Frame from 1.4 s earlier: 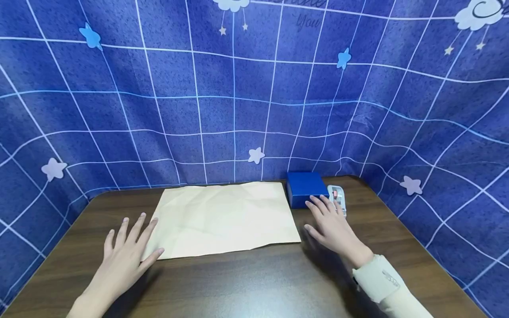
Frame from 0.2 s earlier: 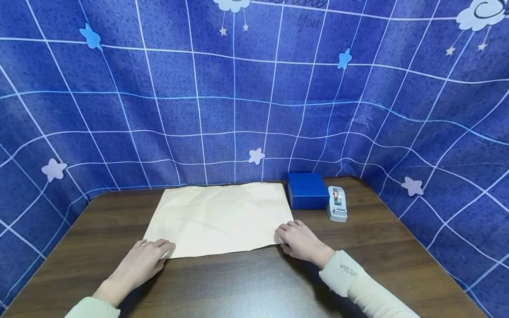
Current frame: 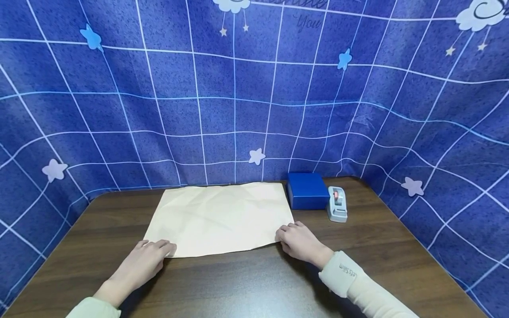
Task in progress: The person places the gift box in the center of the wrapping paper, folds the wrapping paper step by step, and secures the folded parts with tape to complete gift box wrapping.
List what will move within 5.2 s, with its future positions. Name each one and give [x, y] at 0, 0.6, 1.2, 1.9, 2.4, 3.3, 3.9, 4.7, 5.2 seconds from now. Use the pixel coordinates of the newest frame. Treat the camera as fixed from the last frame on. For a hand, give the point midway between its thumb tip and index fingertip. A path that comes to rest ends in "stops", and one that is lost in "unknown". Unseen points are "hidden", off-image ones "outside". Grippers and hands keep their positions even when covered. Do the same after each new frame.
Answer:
cream and mint wrapping paper: [224, 217] [224, 215] [224, 211] [222, 229] [222, 241] stops
left hand: [161, 256] [159, 250] [153, 236] [148, 264] [146, 287] [177, 254] [209, 221] [254, 202] [271, 201]
right hand: [276, 242] [279, 230] [283, 221] [288, 245] [288, 264] [290, 241] [303, 207] [316, 194] [316, 195]

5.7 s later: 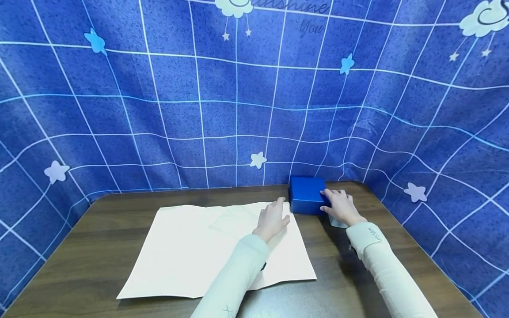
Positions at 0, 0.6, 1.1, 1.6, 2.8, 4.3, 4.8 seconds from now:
blue gift box: [309, 195] [309, 199] [310, 201] [309, 202] [304, 197] [249, 210] [232, 220]
left hand: [281, 206] [286, 210] [290, 211] [289, 212] [285, 204] [226, 219] [208, 231]
right hand: [316, 200] [319, 203] [319, 206] [318, 204] [314, 200] [260, 213] [243, 223]

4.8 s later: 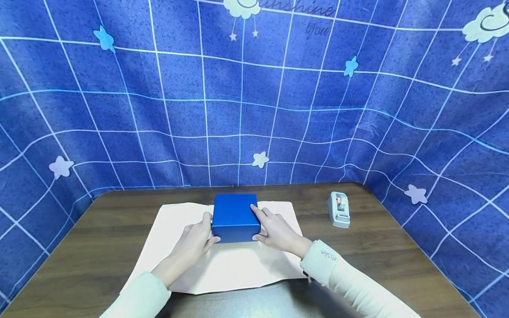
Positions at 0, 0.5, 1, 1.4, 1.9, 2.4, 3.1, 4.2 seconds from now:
cream and mint wrapping paper: [226, 246] [226, 246] [226, 246] [226, 246] [231, 243] [244, 239] [252, 237] [253, 237]
blue gift box: [236, 217] [229, 226] [226, 229] [227, 229] [232, 228] [246, 224] [254, 222] [255, 223]
left hand: [211, 229] [204, 238] [202, 243] [203, 240] [208, 238] [222, 235] [229, 233] [235, 217]
right hand: [246, 221] [241, 230] [239, 233] [239, 233] [244, 231] [257, 228] [265, 226] [308, 217]

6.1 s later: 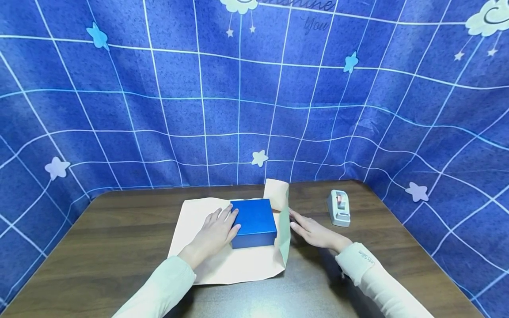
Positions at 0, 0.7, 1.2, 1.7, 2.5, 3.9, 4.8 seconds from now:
cream and mint wrapping paper: [245, 238] hidden hidden hidden [237, 236] stops
left hand: [234, 217] [233, 218] [233, 217] [234, 218] [233, 218] [253, 262] [267, 280]

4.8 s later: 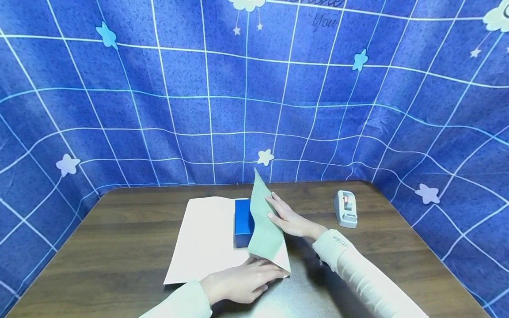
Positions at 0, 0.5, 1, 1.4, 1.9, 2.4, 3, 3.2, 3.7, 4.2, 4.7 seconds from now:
left hand: [272, 280] [265, 282] [236, 236] [241, 216] [242, 223] stops

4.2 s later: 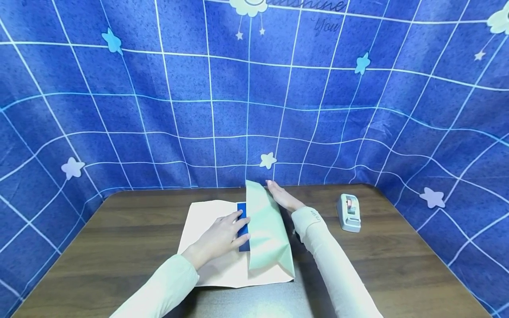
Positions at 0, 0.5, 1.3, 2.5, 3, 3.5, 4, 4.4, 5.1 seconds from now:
right hand: [262, 182] [265, 178] [265, 178] [270, 190] [269, 193] [269, 192] [267, 193] [266, 199] [263, 217]

